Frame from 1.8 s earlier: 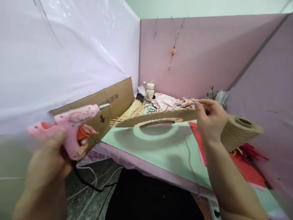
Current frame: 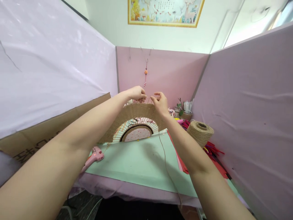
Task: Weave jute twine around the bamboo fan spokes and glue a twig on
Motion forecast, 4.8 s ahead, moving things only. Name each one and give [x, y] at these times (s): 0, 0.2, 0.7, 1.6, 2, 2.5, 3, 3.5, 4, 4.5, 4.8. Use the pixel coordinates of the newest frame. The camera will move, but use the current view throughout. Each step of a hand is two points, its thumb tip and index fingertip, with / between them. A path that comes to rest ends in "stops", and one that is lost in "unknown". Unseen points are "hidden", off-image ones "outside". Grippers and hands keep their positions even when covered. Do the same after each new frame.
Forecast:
jute twine strand: [152, 98] [152, 100] [152, 105] [157, 102] [158, 101] [158, 100] [158, 101] [158, 102] [159, 105] [158, 103] [158, 100]
left hand: [147, 98]/[145, 101] [146, 98]/[144, 100] [145, 97]/[144, 101] [146, 99]/[145, 100] [147, 100]/[148, 100] [142, 108]/[153, 89] [141, 105]/[151, 92] [148, 100]/[147, 101] [145, 99]/[149, 97] [147, 101]/[150, 100] [147, 102]/[148, 102]
right hand: [151, 96]/[153, 94] [153, 100]/[152, 101] [152, 105]/[152, 106] [158, 102]/[157, 104] [159, 101]/[158, 103] [159, 100]/[158, 102] [158, 100]/[158, 102] [159, 103]/[158, 104] [159, 105]/[158, 107] [159, 102]/[159, 105] [159, 99]/[158, 101]

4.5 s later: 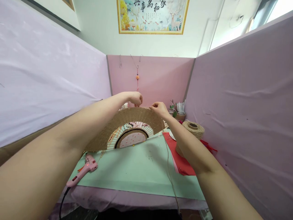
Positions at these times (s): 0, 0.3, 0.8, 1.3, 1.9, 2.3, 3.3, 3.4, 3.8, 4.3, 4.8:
jute twine strand: [150, 108] [150, 104] [148, 100] [151, 110] [155, 107] [154, 102] [152, 113] stops
left hand: [138, 106]/[142, 105] [139, 108]/[140, 107] [138, 108]/[140, 107] [139, 105]/[141, 105] [146, 109]/[143, 107] [145, 110]/[143, 108] [130, 110]/[129, 109] [130, 110]/[129, 107] [133, 110]/[139, 94] [133, 110]/[137, 93] [135, 107]/[136, 94]
right hand: [151, 107]/[151, 109] [150, 104]/[150, 105] [148, 100]/[147, 100] [152, 110]/[151, 112] [155, 107]/[155, 108] [154, 102]/[153, 103] [153, 113]/[152, 115] stops

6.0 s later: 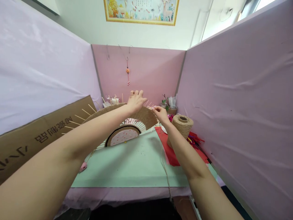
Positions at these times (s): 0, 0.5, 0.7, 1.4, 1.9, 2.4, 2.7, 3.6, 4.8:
woven bamboo fan: [117, 110] [116, 114] [116, 114] [115, 117] [115, 116] [114, 123] [119, 116] [113, 111] [123, 96]
jute twine strand: [152, 109] [154, 108] [155, 105] [159, 104] [157, 117] [158, 118] [158, 115] [162, 114] [177, 143]
left hand: [143, 103]/[144, 102] [145, 105]/[145, 105] [148, 105]/[147, 106] [150, 108]/[151, 110] [148, 109]/[149, 110] [137, 123]/[142, 120] [121, 130]/[125, 125] [119, 145]/[115, 144] [115, 123]/[113, 120]
right hand: [153, 109]/[153, 111] [155, 108]/[154, 109] [156, 106]/[155, 106] [159, 104]/[157, 104] [158, 118]/[156, 118] [158, 117]/[158, 119] [159, 115]/[158, 116] [162, 114]/[162, 114] [178, 143]/[178, 145]

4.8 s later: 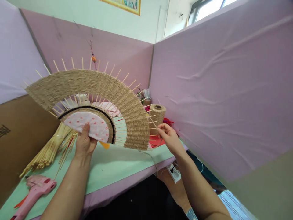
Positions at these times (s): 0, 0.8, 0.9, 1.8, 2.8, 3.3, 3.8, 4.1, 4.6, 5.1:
woven bamboo fan: [95, 90] [102, 97] [102, 97] [106, 98] [105, 100] [103, 100] [104, 101] [99, 100] [102, 101] [105, 103]
jute twine strand: [157, 128] [160, 138] [161, 138] [157, 136] [156, 145] [154, 146] [153, 148] [155, 148] [153, 148] [153, 151]
left hand: [89, 123]/[85, 120] [92, 125]/[92, 122] [92, 125]/[91, 122] [96, 125]/[93, 122] [95, 126]/[95, 122] [95, 126]/[92, 122] [94, 126]/[92, 123] [93, 125]/[89, 124] [93, 126]/[91, 124] [95, 126]/[94, 124]
right hand: [157, 128]/[158, 129] [161, 138]/[162, 136] [162, 138]/[160, 134] [161, 141]/[155, 138] [158, 147]/[155, 145] [158, 149]/[152, 147] [155, 150]/[150, 149] [158, 150]/[153, 148] [159, 149]/[154, 148] [154, 152]/[158, 148]

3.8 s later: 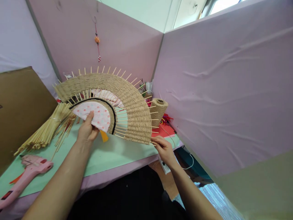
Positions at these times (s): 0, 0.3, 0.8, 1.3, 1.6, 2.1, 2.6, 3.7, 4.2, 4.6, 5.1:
woven bamboo fan: [105, 87] [101, 86] [103, 87] [106, 89] [103, 88] [104, 87] [110, 90] [117, 94] [119, 98] stops
jute twine strand: [152, 140] [153, 140] [152, 140] [150, 143] [148, 142] [156, 141] [154, 144] [157, 146] [163, 143] stops
left hand: [93, 112]/[91, 109] [92, 111]/[88, 109] [92, 112]/[90, 110] [94, 113]/[93, 110] [95, 112]/[91, 109] [97, 113]/[92, 110] [97, 114]/[96, 111] [97, 114]/[99, 111] [100, 116]/[101, 112] stops
right hand: [153, 142]/[149, 141] [156, 142]/[152, 140] [157, 142]/[152, 140] [152, 144]/[156, 141] [148, 144]/[146, 144] [158, 140]/[159, 142] [150, 145]/[152, 147] [158, 145]/[158, 145] [164, 144]/[165, 145] stops

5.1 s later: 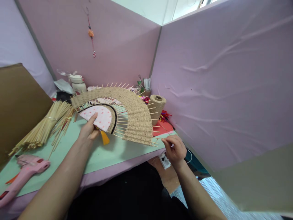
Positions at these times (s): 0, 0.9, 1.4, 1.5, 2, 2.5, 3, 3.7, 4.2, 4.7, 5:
woven bamboo fan: [117, 97] [117, 97] [116, 96] [115, 96] [110, 94] [127, 102] [126, 103] [128, 104] [130, 106] [132, 108] [130, 104]
jute twine strand: [161, 139] [157, 136] [155, 137] [154, 138] [152, 138] [158, 146] [162, 136] [157, 135] [163, 132] [166, 135] [161, 134]
left hand: [98, 115]/[99, 111] [99, 115]/[98, 110] [98, 115]/[100, 111] [97, 114]/[99, 111] [96, 114]/[96, 110] [103, 116]/[108, 113] [103, 116]/[105, 112] [105, 117]/[108, 114] [106, 119]/[110, 115] [106, 119]/[110, 115] [105, 117]/[108, 113]
right hand: [163, 140]/[163, 140] [159, 136]/[159, 138] [153, 136]/[155, 138] [154, 138]/[156, 138] [152, 136]/[153, 138] [157, 146]/[157, 149] [164, 135]/[165, 138] [157, 135]/[159, 139] [166, 132]/[165, 133] [168, 134]/[166, 136] [161, 131]/[162, 136]

